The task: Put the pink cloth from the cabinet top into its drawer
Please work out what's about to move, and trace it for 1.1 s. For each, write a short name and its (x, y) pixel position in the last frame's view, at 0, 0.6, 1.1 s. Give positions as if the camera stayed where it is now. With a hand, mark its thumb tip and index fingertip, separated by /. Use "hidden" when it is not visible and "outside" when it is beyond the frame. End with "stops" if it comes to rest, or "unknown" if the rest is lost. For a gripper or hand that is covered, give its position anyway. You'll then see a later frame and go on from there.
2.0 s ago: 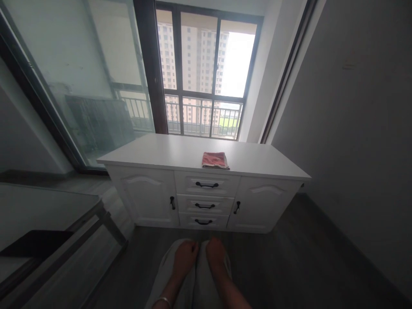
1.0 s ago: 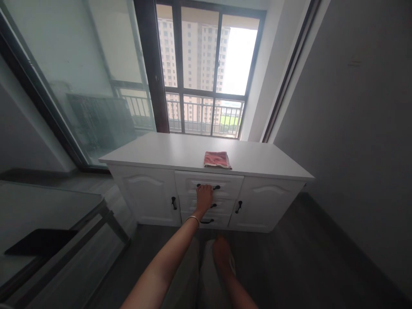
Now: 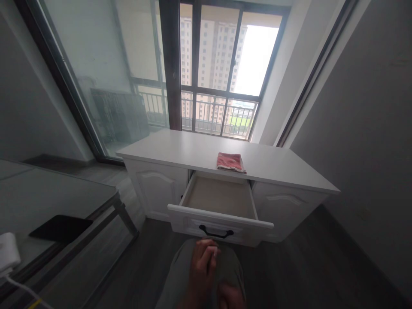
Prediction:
left hand: (211, 252)/(218, 255) (197, 257)/(202, 246) (203, 252)/(206, 245)
right hand: (215, 292)/(218, 305) (216, 162)/(224, 158) (224, 176)/(220, 163)

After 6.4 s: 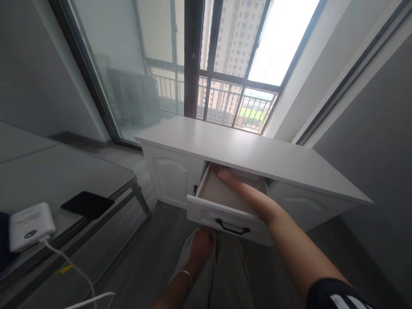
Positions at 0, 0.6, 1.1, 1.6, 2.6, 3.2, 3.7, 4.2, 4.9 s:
pink cloth: hidden (254, 181) (263, 211) (344, 263) (376, 289) (361, 283) (280, 194) (271, 194) (259, 194)
white drawer with black handle: (232, 220) (232, 220) (232, 220) (232, 220) (234, 202) (237, 181) stops
left hand: (210, 234)/(212, 232) (211, 234)/(213, 233) (210, 233)/(211, 232) (209, 236)/(211, 234) (241, 216)/(243, 217) (243, 186)/(244, 187) (201, 245)/(198, 239) (204, 251)/(202, 240) (204, 245)/(202, 239)

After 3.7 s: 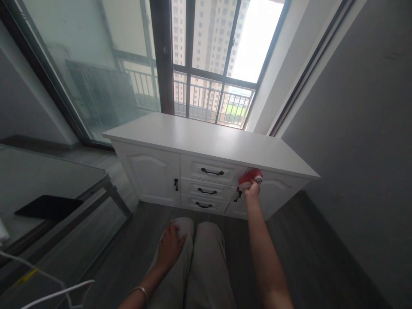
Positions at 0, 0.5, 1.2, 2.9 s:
pink cloth: (250, 179) (243, 180) (234, 181) (251, 267)
left hand: (182, 234)/(179, 229) (185, 238)/(183, 229) (185, 233)/(182, 229) (212, 202)/(213, 193)

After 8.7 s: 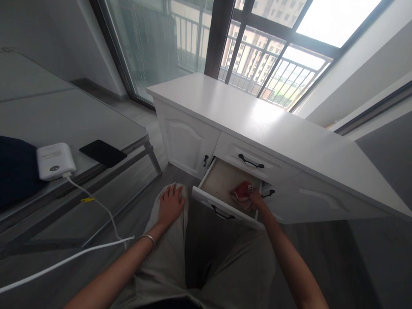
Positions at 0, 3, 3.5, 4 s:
pink cloth: (243, 193) hidden (280, 248) (275, 244)
white drawer with black handle: (225, 208) (225, 208) (228, 200) (238, 178)
left hand: (181, 197)/(180, 187) (197, 209)/(199, 204) (221, 207)/(223, 201) (246, 172)/(241, 173)

